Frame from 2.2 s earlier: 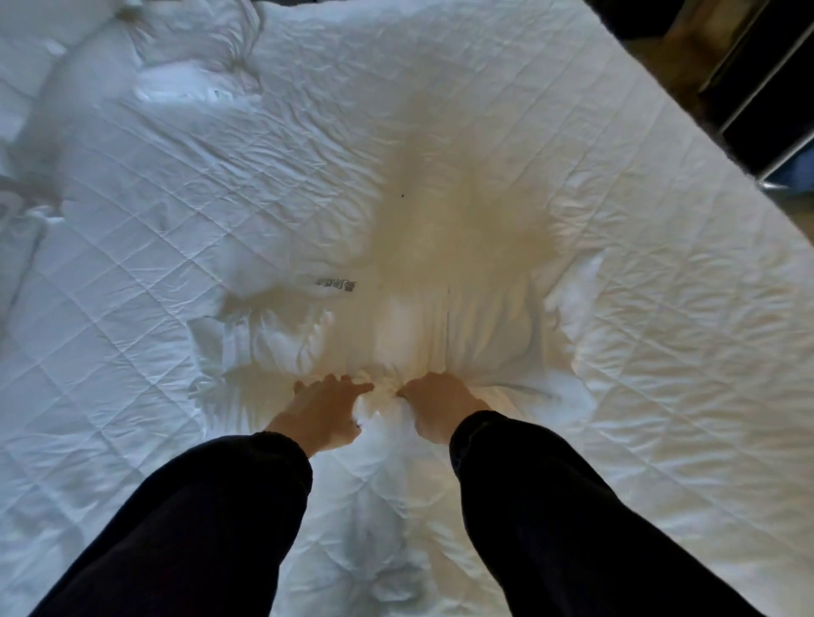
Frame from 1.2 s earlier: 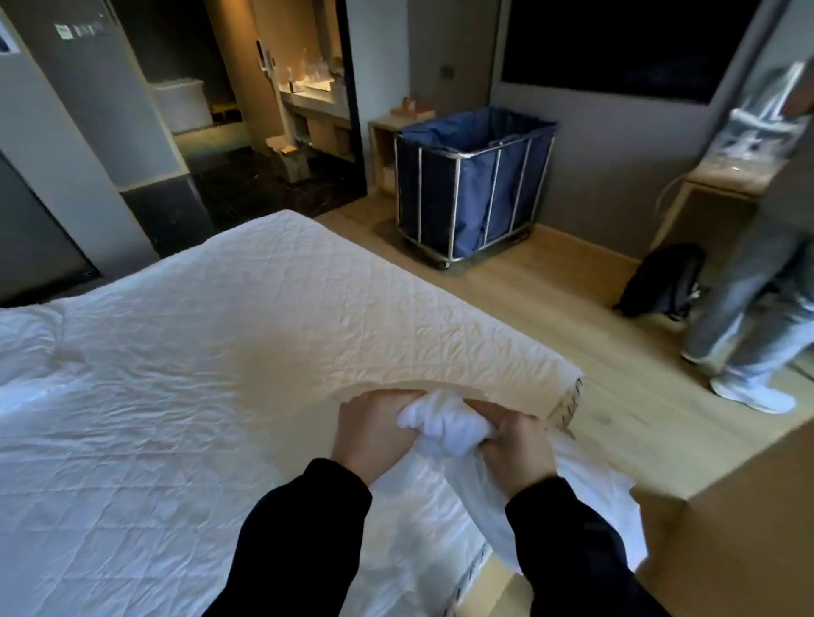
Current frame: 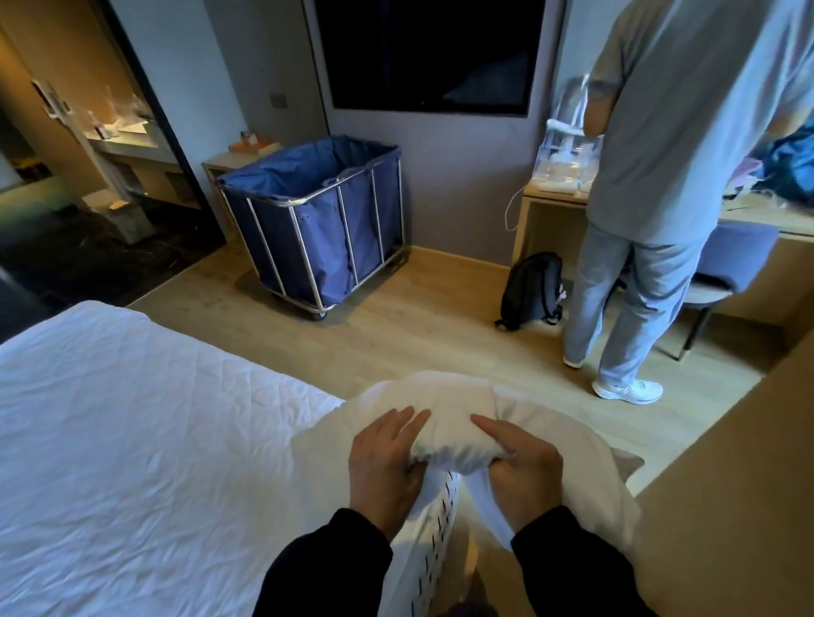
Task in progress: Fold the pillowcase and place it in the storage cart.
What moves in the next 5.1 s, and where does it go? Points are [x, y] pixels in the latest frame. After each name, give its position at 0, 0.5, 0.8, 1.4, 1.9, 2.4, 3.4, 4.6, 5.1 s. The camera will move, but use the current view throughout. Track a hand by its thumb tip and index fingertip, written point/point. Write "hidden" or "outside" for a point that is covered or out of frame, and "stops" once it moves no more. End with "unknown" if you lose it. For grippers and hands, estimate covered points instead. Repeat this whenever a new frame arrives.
white pillowcase with printed mark: [454, 435] [466, 258] [470, 219] [438, 184] [347, 187] [266, 169] [86, 170] outside outside
left hand: [423, 451]/[425, 412] [444, 275]/[449, 252] [449, 233]/[458, 214] [431, 192]/[427, 185] [344, 193]/[336, 190] [258, 174]/[253, 169] [79, 179]/[72, 175] outside outside
right hand: [491, 463]/[474, 420] [489, 265]/[476, 249] [489, 214]/[477, 207] [454, 180]/[438, 175] [360, 186]/[345, 178] [280, 167]/[266, 162] [92, 164]/[81, 164] outside outside

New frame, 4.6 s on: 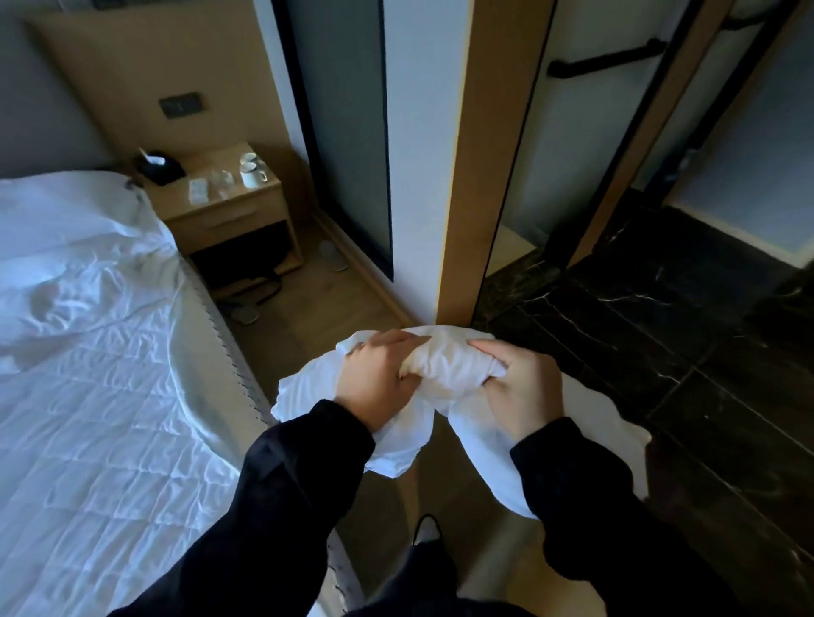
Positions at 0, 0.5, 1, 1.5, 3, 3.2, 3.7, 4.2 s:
white pillowcase with printed mark: [449, 369] [389, 234] [284, 171] [155, 160] [56, 249] [70, 256] [58, 256] [45, 277]
left hand: [413, 375]/[427, 343] [367, 240]/[373, 220] [270, 182]/[265, 165] [141, 171]/[132, 158] [46, 258]/[13, 267] [43, 268]/outside [12, 289]/outside [15, 283]/outside
right hand: [490, 371]/[466, 346] [413, 235]/[398, 222] [304, 167]/[283, 159] [179, 150]/[151, 145] [66, 244]/[47, 248] [99, 269]/[71, 263] [91, 281]/[73, 277] [28, 273]/[13, 271]

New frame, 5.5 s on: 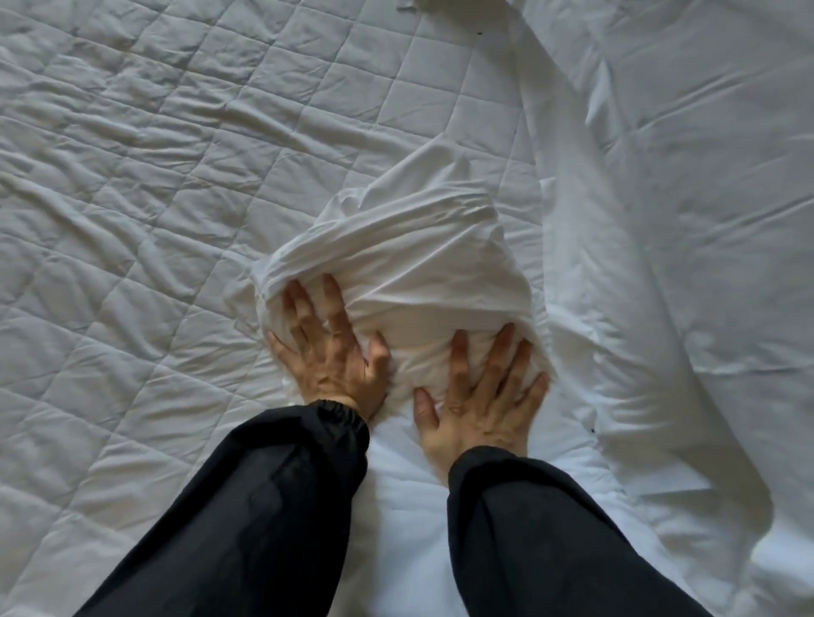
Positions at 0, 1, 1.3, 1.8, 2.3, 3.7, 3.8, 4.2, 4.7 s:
white pillowcase with printed mark: [407, 382] [479, 583] [451, 518] [433, 488] [451, 501] [466, 507] [471, 496] [473, 508] outside
left hand: [373, 333]/[322, 277] outside/[420, 561] outside/[406, 534] [429, 581]/[400, 510] [435, 607]/[405, 523] [250, 477]/[364, 442] [264, 461]/[373, 429] [341, 451]/[381, 427] [442, 596]/[507, 566]
right hand: [423, 386]/[469, 327] outside/[455, 539] [443, 615]/[444, 523] [439, 592]/[440, 505] [446, 597]/[443, 496] [266, 587]/[366, 513] [295, 560]/[374, 499] [357, 550]/[371, 494] outside

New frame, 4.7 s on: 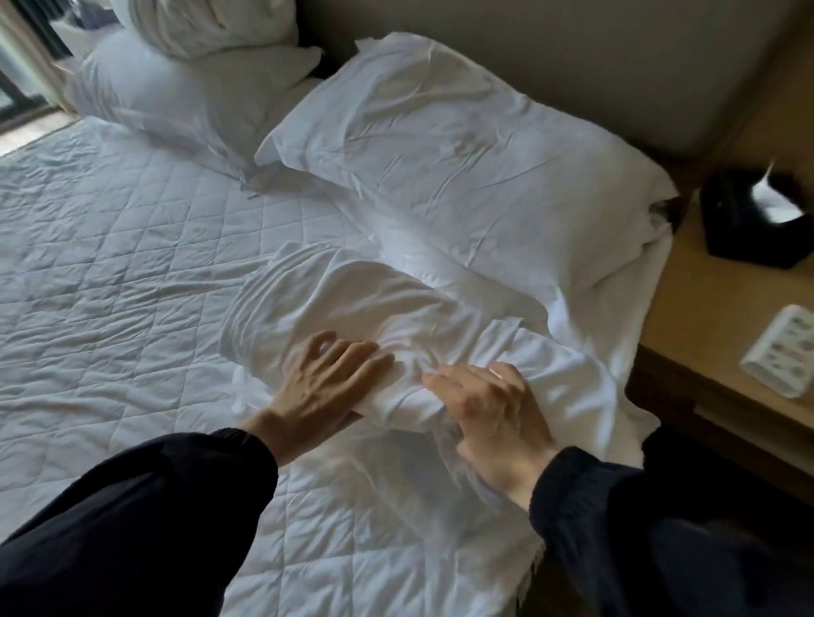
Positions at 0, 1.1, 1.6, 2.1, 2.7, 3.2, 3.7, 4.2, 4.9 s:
white pillowcase with printed mark: [426, 363] [416, 394] [414, 393] [422, 384] [459, 356] [452, 338] [444, 297] [438, 299] [437, 301]
crumpled white pillowcase: hidden hidden hidden hidden [436, 433] [390, 382] [407, 346] [409, 353] [420, 360]
left hand: [376, 393]/[386, 348] [302, 408]/[329, 387] [315, 400]/[334, 383] [328, 368]/[343, 362] [384, 374]/[402, 356] [378, 334]/[405, 282] [400, 317]/[423, 233] [398, 321]/[416, 269] [399, 325]/[410, 279]
right hand: [479, 425]/[435, 389] [388, 460]/[388, 433] unknown

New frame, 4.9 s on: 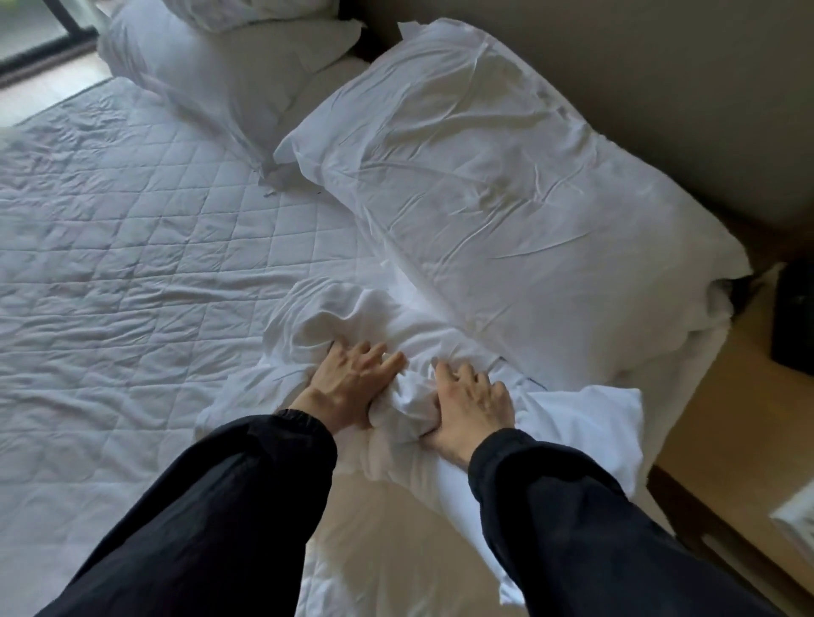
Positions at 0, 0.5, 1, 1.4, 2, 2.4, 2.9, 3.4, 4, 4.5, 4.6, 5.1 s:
white pillowcase with printed mark: [426, 388] [376, 465] outside hidden hidden hidden hidden hidden hidden hidden hidden hidden
crumpled white pillowcase: [394, 458] outside hidden hidden hidden hidden hidden hidden hidden hidden hidden hidden
left hand: [381, 408]/[401, 355] outside/[282, 529] unknown
right hand: [422, 426]/[433, 361] outside/[334, 530] unknown

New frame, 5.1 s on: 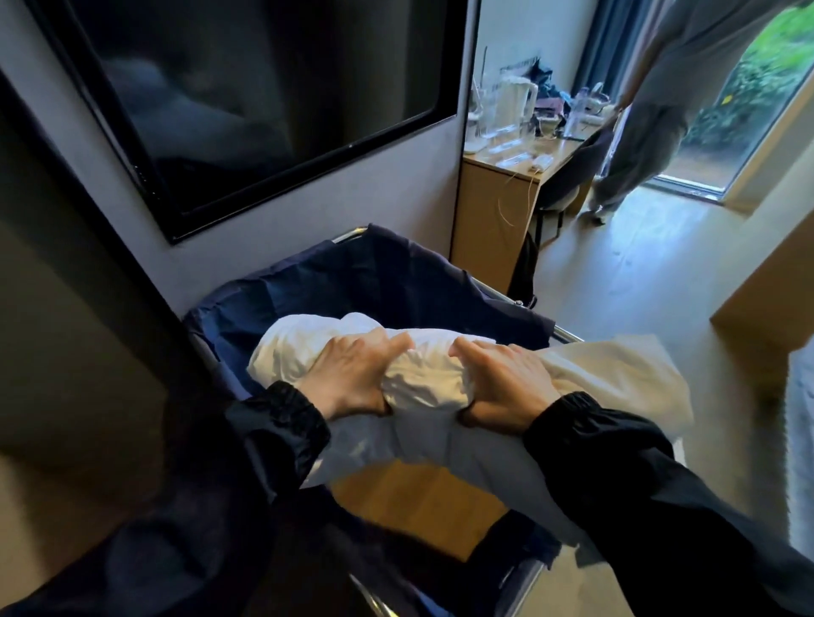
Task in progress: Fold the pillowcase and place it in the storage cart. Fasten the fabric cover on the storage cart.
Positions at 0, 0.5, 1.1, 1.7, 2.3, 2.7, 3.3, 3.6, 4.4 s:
white pillowcase with printed mark: [435, 385] [436, 386] [409, 394] [408, 440] stops
left hand: [398, 393]/[406, 348] [385, 360]/[401, 332] [336, 348]/[363, 329] [382, 358]/[387, 349] [445, 393]/[449, 384] [590, 444]/[590, 427] [679, 402]/[697, 399] [627, 338]/[643, 338] [557, 277]/[558, 277]
right hand: [464, 408]/[449, 350] [438, 368]/[434, 339] [392, 362]/[391, 339] [406, 361]/[406, 353] [467, 399]/[472, 384] [604, 451]/[599, 430] [759, 443]/[751, 423] [775, 374]/[757, 364] [609, 251]/[598, 252]

